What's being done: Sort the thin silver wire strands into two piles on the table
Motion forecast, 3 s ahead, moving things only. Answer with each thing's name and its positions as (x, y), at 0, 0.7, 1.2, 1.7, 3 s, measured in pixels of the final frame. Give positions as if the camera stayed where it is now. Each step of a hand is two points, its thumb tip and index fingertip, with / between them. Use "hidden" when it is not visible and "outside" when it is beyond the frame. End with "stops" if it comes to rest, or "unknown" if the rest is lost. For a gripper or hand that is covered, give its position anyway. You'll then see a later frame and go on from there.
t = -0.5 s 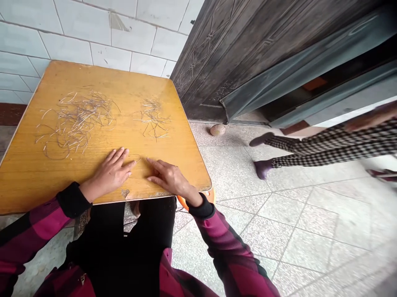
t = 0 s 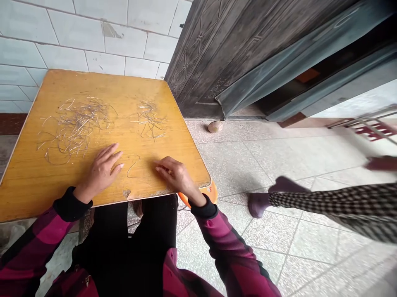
thin bent silver wire strand: (133, 164) (134, 162) (134, 163) (134, 163) (152, 136)
left hand: (122, 164)/(124, 154) (130, 172)/(132, 161) (117, 157)/(118, 149) (119, 160)/(122, 153) (75, 147)/(78, 153)
right hand: (157, 168)/(153, 164) (141, 162)/(137, 156) (151, 180)/(148, 176) (148, 180)/(144, 179) (156, 140)/(151, 139)

